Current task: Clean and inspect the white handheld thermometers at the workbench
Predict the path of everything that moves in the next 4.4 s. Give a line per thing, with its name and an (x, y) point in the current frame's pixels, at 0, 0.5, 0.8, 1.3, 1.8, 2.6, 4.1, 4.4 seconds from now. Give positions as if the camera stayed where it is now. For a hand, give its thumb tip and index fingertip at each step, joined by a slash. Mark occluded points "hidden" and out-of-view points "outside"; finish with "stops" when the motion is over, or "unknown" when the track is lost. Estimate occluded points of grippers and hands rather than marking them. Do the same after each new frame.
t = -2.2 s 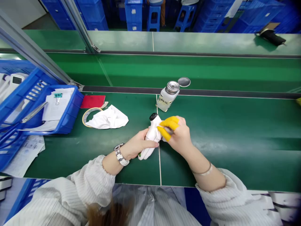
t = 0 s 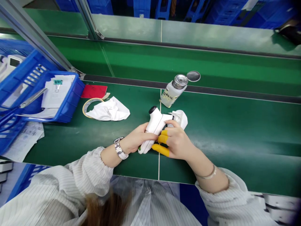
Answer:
white handheld thermometer: (150, 126) (149, 126) (149, 125) (149, 126) (147, 122) (136, 120) (141, 118) (142, 118)
white handheld thermometer: (156, 132) (153, 134) (153, 135) (152, 136) (153, 131) (143, 121) (152, 122) (153, 123)
white wiping cloth: (180, 119) (180, 119) (180, 119) (180, 119) (180, 119) (180, 119) (180, 119) (172, 126)
pink and white toothbrush: hidden hidden hidden hidden (161, 133) (167, 142) (173, 150) (173, 150)
left hand: (160, 137)/(159, 128) (158, 135)/(157, 128) (156, 135)/(158, 127) (157, 135)/(157, 129) (155, 131)/(156, 125) (143, 116)/(154, 117) (154, 128)/(155, 114) (156, 131)/(155, 116)
right hand: (154, 145)/(161, 145) (151, 153)/(162, 147) (151, 151)/(163, 146) (148, 154)/(160, 149) (155, 146)/(162, 149) (157, 133)/(155, 140) (164, 124)/(163, 119) (174, 122)/(171, 118)

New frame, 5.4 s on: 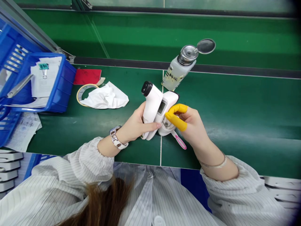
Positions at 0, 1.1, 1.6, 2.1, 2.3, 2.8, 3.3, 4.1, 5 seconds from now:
white handheld thermometer: (150, 109) (148, 107) (144, 111) (144, 111) (144, 111) (146, 111) (149, 112) (146, 110) (142, 107)
white handheld thermometer: (161, 113) (159, 112) (161, 113) (160, 113) (160, 113) (159, 114) (160, 114) (160, 112) (178, 113)
left hand: (162, 125)/(159, 104) (160, 120)/(157, 104) (143, 118)/(159, 102) (144, 120)/(159, 103) (144, 118)/(159, 103) (150, 118)/(160, 103) (158, 115)/(165, 108) (154, 118)/(167, 107) (137, 94)/(154, 98)
right hand: (166, 115)/(168, 117) (176, 108)/(175, 101) (168, 114)/(165, 99) (169, 116)/(165, 100) (168, 116)/(165, 100) (164, 119)/(165, 101) (158, 121)/(163, 103) (161, 123)/(164, 98) (176, 114)/(173, 105)

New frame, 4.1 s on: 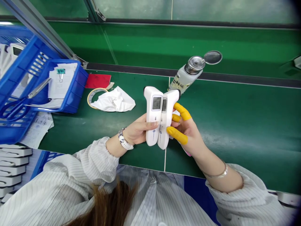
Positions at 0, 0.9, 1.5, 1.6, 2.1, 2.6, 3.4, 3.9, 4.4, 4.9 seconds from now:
white handheld thermometer: (153, 116) (149, 112) (151, 117) (150, 117) (151, 118) (152, 116) (160, 120) (159, 115) stops
white handheld thermometer: (166, 118) (185, 120) (180, 124) (180, 125) (180, 124) (176, 122) (181, 121) (181, 118) (176, 116) (175, 114)
left hand: (162, 123)/(174, 113) (145, 100)/(161, 103) (160, 119)/(166, 108) (157, 111)/(167, 110) (162, 118)/(166, 108) (150, 103)/(164, 108) (161, 119)/(167, 110) (161, 116)/(162, 102) (157, 109)/(162, 99) (161, 115)/(158, 98)
right hand: (167, 128)/(170, 104) (183, 121)/(180, 112) (186, 113)/(170, 111) (189, 111)/(168, 112) (189, 110)/(170, 112) (183, 115)/(174, 108) (179, 118)/(174, 110) (182, 113)/(176, 109) (182, 112)/(177, 105) (182, 114)/(177, 102)

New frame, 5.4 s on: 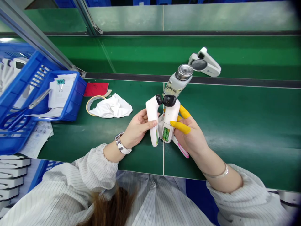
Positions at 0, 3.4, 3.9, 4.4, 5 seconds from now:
white handheld thermometer: (207, 68) (153, 56) (150, 49) (147, 38) (140, 16)
white handheld thermometer: (210, 60) (159, 51) (162, 49) (167, 45) (177, 37)
left hand: (158, 122)/(156, 110) (151, 64)/(148, 59) unknown

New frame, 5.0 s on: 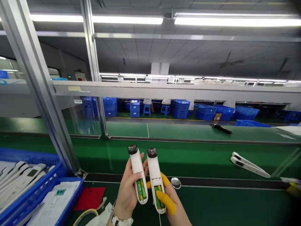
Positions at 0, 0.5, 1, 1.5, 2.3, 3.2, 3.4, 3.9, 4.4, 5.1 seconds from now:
white handheld thermometer: (138, 175) (141, 180) (146, 189) (144, 187) (146, 188) (151, 198) (151, 198) (128, 180) (110, 177) (121, 176)
white handheld thermometer: (156, 180) (168, 173) (159, 190) (158, 189) (159, 189) (159, 186) (160, 185) (136, 174) (117, 168) (129, 171)
pair of white thermometers: (248, 164) (248, 164) (248, 164) (248, 164) (248, 164) (248, 164) (248, 164) (248, 164) (200, 164) (221, 210)
white wiping cloth: outside outside outside outside outside outside outside outside (215, 187) outside
left hand: (142, 170)/(135, 153) (141, 166)/(140, 158) (138, 168)/(143, 160) (135, 166)/(142, 161) (141, 168)/(147, 167) (146, 170)/(156, 169) (152, 177)/(161, 174) (130, 166)/(138, 159) (113, 164)/(118, 155) (127, 171)/(127, 156)
right hand: (158, 186)/(154, 171) (176, 177)/(171, 164) (157, 194)/(161, 170) (155, 196)/(159, 170) (157, 197)/(160, 169) (158, 188)/(158, 168) (164, 190)/(162, 172) outside (200, 168)/(204, 167) outside

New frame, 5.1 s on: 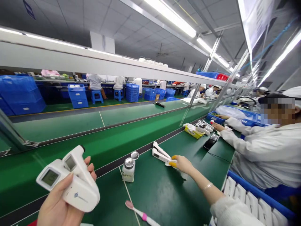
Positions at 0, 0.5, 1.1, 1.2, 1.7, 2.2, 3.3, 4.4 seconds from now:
white handheld thermometer: (67, 186) (69, 186) (78, 177) (78, 178) (82, 177) (81, 176) (78, 179) (92, 175)
white handheld thermometer: (81, 173) (79, 171) (86, 165) (85, 166) (90, 166) (87, 165) (84, 166) (107, 165)
white wiping cloth: (181, 172) (133, 162) (100, 202) (105, 198) (111, 189) (106, 199) (104, 223) (104, 223)
left hand: (77, 175)/(74, 158) (77, 170)/(75, 159) (87, 164)/(87, 156) (87, 165)/(87, 156) (91, 165)/(92, 156) (90, 165)/(92, 157) (86, 165)/(84, 155) (77, 158)/(95, 148)
right hand: (171, 162)/(171, 161) (133, 165)/(130, 162) (108, 195)/(100, 197) (109, 194)/(101, 196) (114, 189)/(105, 191) (109, 198)/(99, 200) (119, 181)/(111, 182) (119, 168)/(113, 169)

